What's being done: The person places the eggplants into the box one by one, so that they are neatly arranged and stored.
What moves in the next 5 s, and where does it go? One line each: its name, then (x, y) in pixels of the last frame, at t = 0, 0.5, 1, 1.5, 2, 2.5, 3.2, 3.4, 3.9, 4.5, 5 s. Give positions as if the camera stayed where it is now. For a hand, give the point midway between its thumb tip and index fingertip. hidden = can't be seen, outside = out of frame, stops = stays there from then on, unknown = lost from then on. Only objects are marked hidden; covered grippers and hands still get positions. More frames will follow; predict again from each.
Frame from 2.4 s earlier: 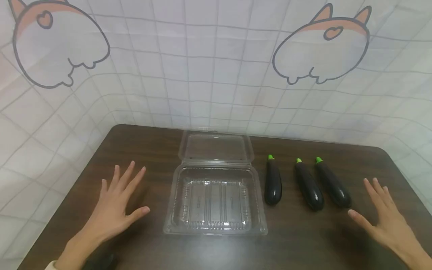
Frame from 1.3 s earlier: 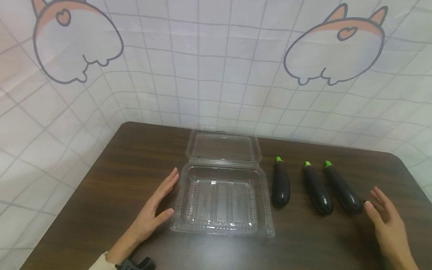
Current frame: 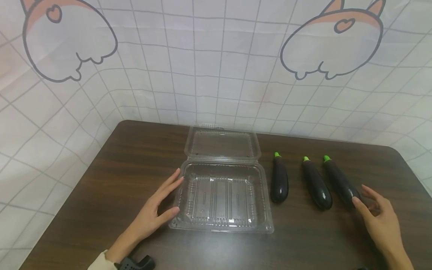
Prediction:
dark purple eggplant with green stem: (342, 183) (342, 183) (342, 183) (342, 182) (343, 176) (333, 165) (302, 155) (293, 154) (271, 153) (248, 159) (232, 172)
right hand: (353, 190) (348, 190) (349, 190) (348, 190) (351, 188) (342, 176) (314, 166) (305, 164) (286, 163) (266, 166) (247, 176)

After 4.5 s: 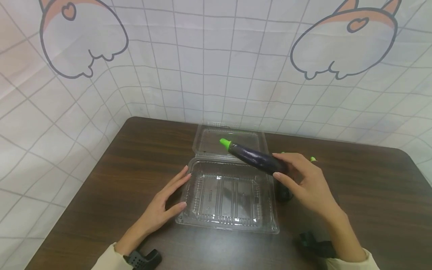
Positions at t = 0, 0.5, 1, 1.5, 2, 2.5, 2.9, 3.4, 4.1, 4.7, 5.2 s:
dark purple eggplant with green stem: (255, 158) (238, 171) (232, 178) stops
right hand: (273, 166) (254, 175) (246, 180) (243, 183) (245, 184) (245, 184) (245, 185) (245, 183) (246, 182) (250, 180) (275, 180)

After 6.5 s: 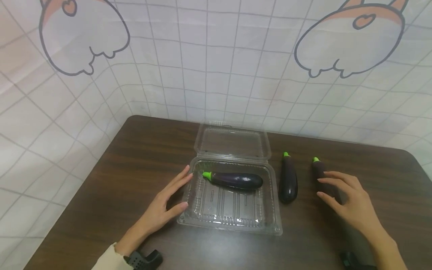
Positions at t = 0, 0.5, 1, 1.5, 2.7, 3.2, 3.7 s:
dark purple eggplant with green stem: (327, 185) (328, 185) (326, 183) (325, 183) (325, 180) (315, 175) (291, 170)
right hand: (315, 188) (317, 189) (318, 189) (319, 188) (322, 184) (317, 180) (295, 173)

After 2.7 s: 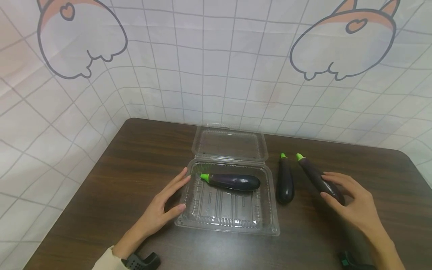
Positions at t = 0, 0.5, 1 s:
dark purple eggplant with green stem: (321, 181) (310, 176) (287, 171)
right hand: (319, 185) (314, 180) (291, 174)

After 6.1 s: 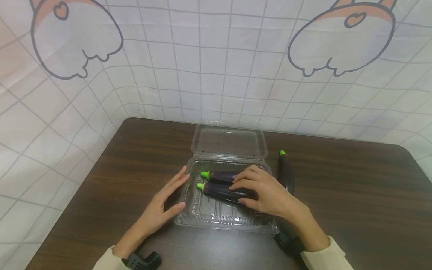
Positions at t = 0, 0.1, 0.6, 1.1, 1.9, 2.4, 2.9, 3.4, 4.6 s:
right hand: (234, 192) (234, 193) (234, 192) (242, 186) (281, 174) (289, 169) (288, 170) (284, 172) (288, 172)

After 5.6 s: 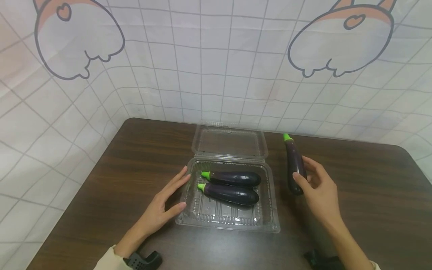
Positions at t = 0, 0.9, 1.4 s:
dark purple eggplant with green stem: (296, 165) (271, 161) (253, 168)
right hand: (294, 165) (273, 164) (257, 170)

